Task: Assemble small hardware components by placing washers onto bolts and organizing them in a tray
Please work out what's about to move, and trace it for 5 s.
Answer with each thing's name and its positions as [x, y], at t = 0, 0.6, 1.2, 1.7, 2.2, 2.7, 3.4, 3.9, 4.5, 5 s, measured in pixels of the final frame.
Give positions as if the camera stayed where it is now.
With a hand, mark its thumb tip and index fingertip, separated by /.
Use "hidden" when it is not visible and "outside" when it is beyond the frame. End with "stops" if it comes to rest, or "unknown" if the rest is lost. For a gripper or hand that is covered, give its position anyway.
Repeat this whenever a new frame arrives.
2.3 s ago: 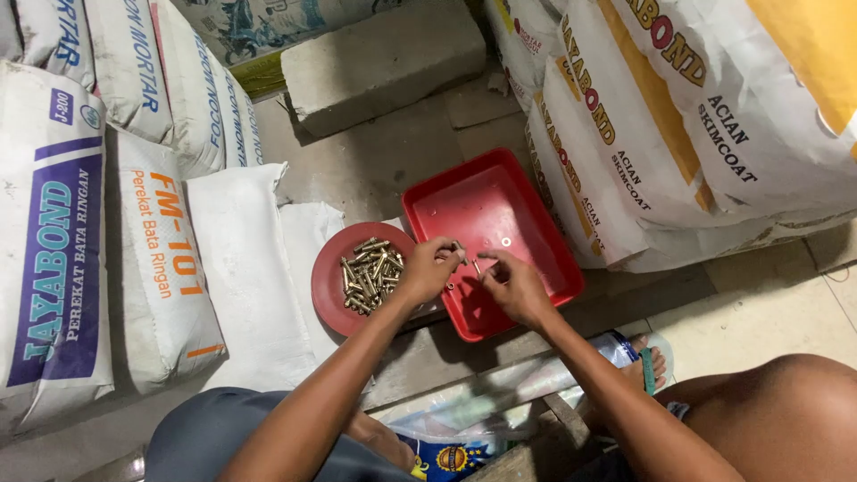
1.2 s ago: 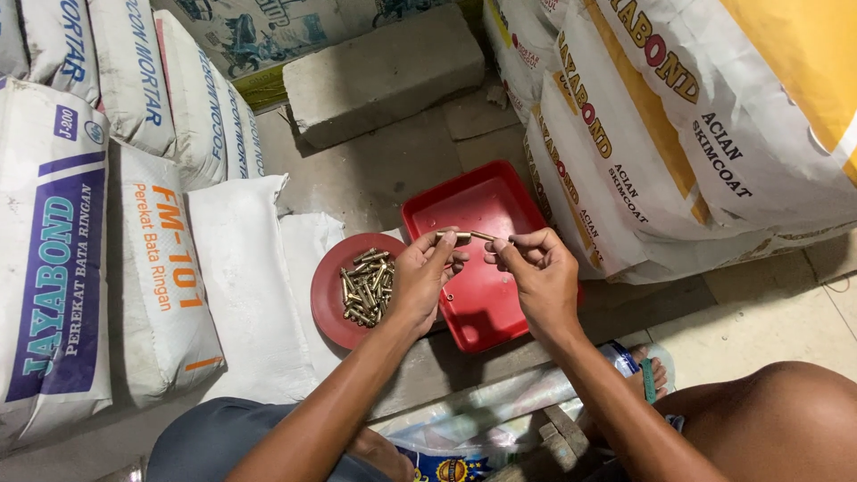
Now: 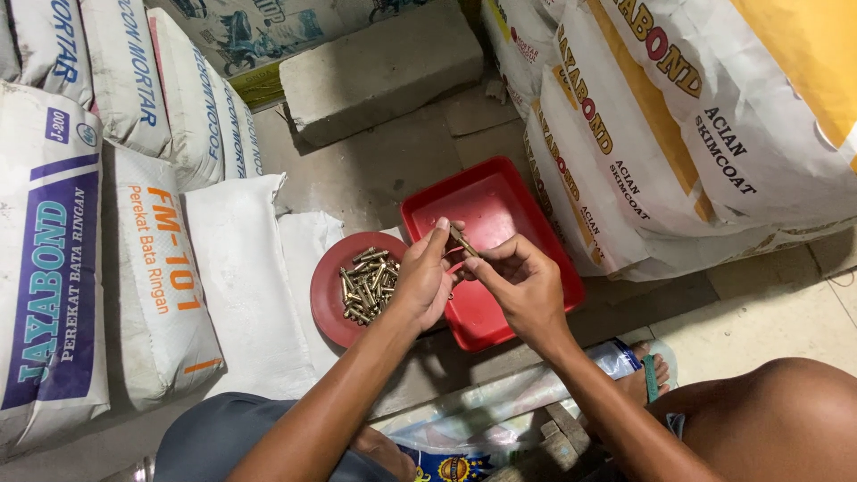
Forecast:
threaded metal bolt: [466, 245] [462, 254] [472, 234] [481, 234] [478, 242] [476, 254] [478, 246] [493, 251] [476, 249] [457, 239]
metal anchor sleeve: [453, 232] [456, 238] [477, 250] [478, 242] [475, 248] [471, 260] [473, 252] [487, 255] [471, 251] [454, 245]
flat metal washer: [510, 250] [510, 250] [510, 250] [510, 250] [510, 250] [512, 255] [505, 244] [531, 218] [496, 222] [460, 237]
left hand: [444, 221]/[462, 225] [445, 220]/[462, 227] [478, 238]/[484, 251] [481, 252]/[483, 250] [474, 269]/[481, 257] [466, 277]/[475, 264] [470, 266]/[477, 251] [487, 264]/[493, 249] [475, 261]/[480, 246] [456, 255]/[462, 243]
right hand: [471, 262]/[482, 253] [464, 273]/[468, 260] [485, 261]/[484, 225] [496, 239]/[492, 192] [518, 256]/[516, 248] [514, 254]/[517, 248] [510, 245]/[511, 228] [511, 244]/[509, 229] [487, 242]/[487, 229] [477, 278]/[471, 262]

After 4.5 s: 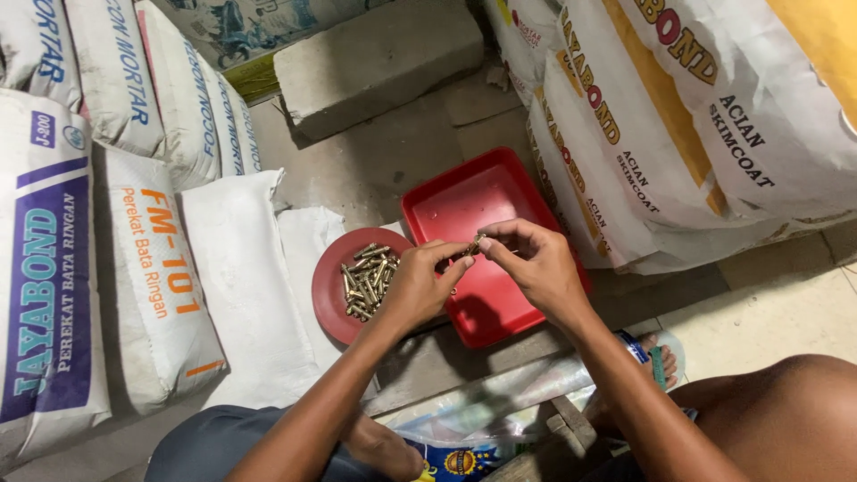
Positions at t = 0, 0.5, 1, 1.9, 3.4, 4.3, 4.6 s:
threaded metal bolt: [473, 248] [453, 239] [447, 241] [489, 256] [500, 270] stops
metal anchor sleeve: [467, 250] [449, 244] [444, 248] [481, 259] [493, 273] stops
flat metal washer: [478, 242] [440, 260] [382, 293] [496, 289] [504, 300] stops
small hex nut: [454, 291] [454, 291] [477, 280] [526, 258] [512, 268] stops
left hand: [472, 261]/[477, 245] [452, 255]/[457, 243] [444, 264]/[448, 249] [475, 273]/[484, 255] [482, 287]/[495, 272] stops
right hand: [482, 242]/[483, 228] [475, 275]/[470, 259] [477, 295]/[474, 285] [526, 269]/[527, 249] [515, 275]/[506, 265] stops

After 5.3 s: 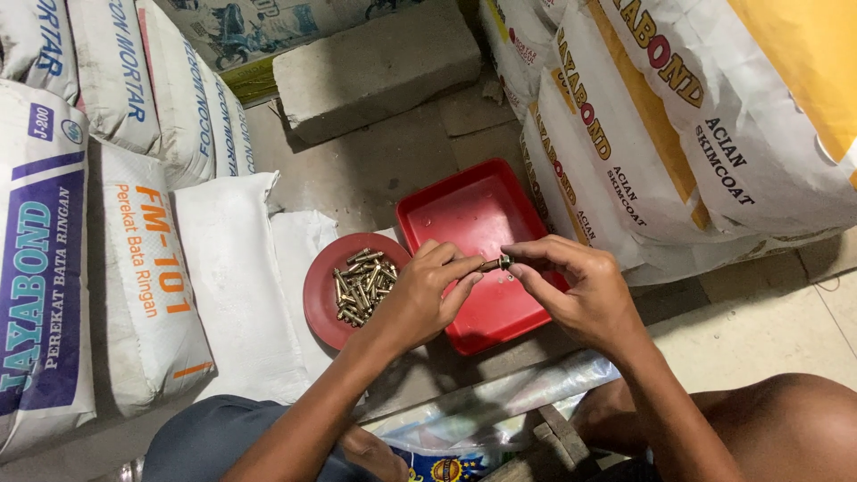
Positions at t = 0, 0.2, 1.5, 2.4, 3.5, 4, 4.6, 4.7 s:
flat metal washer: [503, 261] [500, 263] [507, 268] [507, 268] [510, 272] [511, 277] hidden hidden
right hand: [512, 266]/[504, 249] [509, 263]/[511, 261] [518, 260]/[533, 284] [512, 275]/[509, 261] [523, 259]/[533, 294] [518, 273]/[526, 289] [516, 266]/[526, 287] [516, 266]/[521, 281]

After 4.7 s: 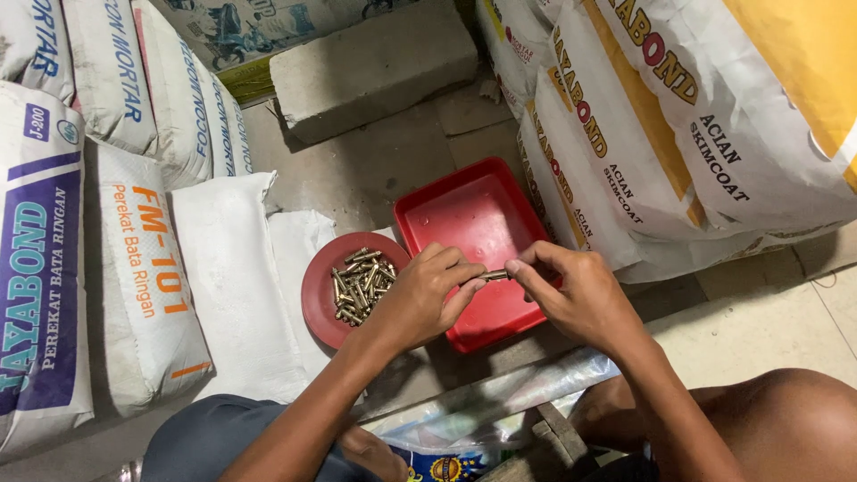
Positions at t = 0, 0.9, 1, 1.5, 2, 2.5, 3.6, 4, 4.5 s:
threaded metal bolt: [498, 274] [495, 269] [495, 269] [497, 259] [490, 243] hidden [471, 261] [467, 256] [468, 252]
metal anchor sleeve: [493, 276] [490, 270] [489, 270] [493, 261] [485, 244] hidden hidden [458, 258] [459, 254]
flat metal washer: hidden [502, 269] [503, 267] hidden hidden hidden [472, 261] [470, 255] [472, 251]
small hex nut: hidden [507, 268] hidden hidden hidden hidden hidden [476, 255] [477, 253]
left hand: [479, 288]/[488, 276] [478, 282]/[486, 274] [480, 282]/[486, 275] [488, 277]/[484, 270] [474, 262]/[474, 258] [470, 268]/[468, 274] [463, 271]/[463, 276] [461, 266]/[463, 268] [465, 263]/[468, 266]
right hand: [514, 265]/[519, 281] [507, 277]/[505, 266] [504, 278]/[507, 273] [510, 253]/[514, 278] [499, 213]/[517, 259] [477, 242]/[494, 281] [480, 271]/[475, 264] [481, 271]/[474, 255] [488, 257]/[481, 256]

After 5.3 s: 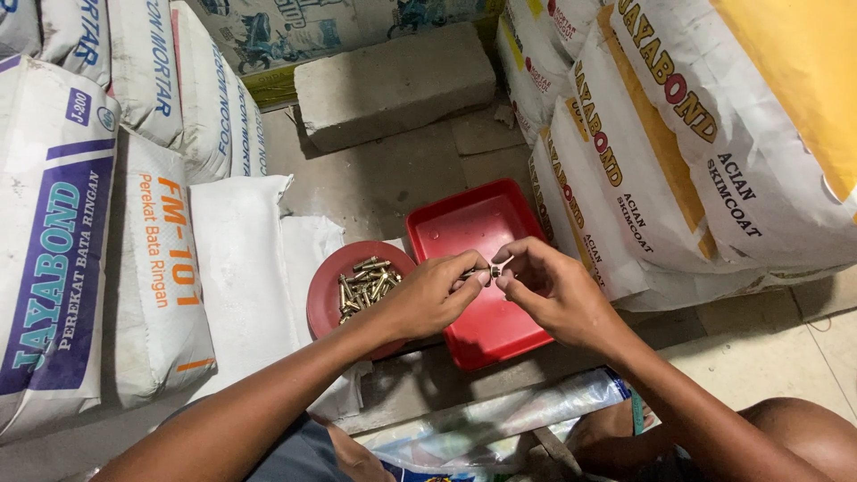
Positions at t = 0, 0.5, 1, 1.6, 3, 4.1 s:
right hand: [502, 287]/[496, 264] [500, 275]/[496, 278] [499, 277]/[495, 256] [494, 273]/[491, 266] [499, 281]/[492, 264] [500, 267]/[492, 247]

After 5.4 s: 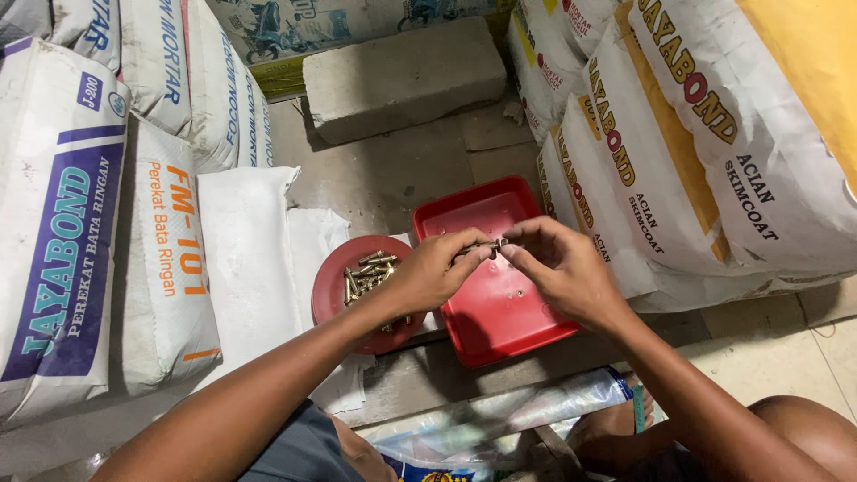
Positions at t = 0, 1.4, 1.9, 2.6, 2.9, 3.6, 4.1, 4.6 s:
threaded metal bolt: [493, 246] [492, 246] [492, 250] [489, 246] [489, 237] [489, 238] [479, 325] [479, 325]
metal anchor sleeve: [485, 248] [484, 247] [484, 250] [504, 243] [509, 235] [526, 229] [518, 221] [505, 197]
flat metal washer: [495, 246] [493, 248] [489, 259] [489, 274] stops
left hand: [486, 255]/[496, 250] [483, 251]/[491, 254] [478, 256]/[486, 264] [481, 250]/[487, 244] [478, 240]/[481, 235] [467, 235]/[473, 236] [452, 264]/[449, 231] [486, 334]/[486, 309]
right hand: [506, 251]/[506, 234] [502, 251]/[502, 225] [507, 256]/[509, 226] [517, 249]/[514, 233] [524, 240]/[522, 223] [542, 227]/[540, 214] [540, 226]/[543, 212] [528, 235]/[522, 213]

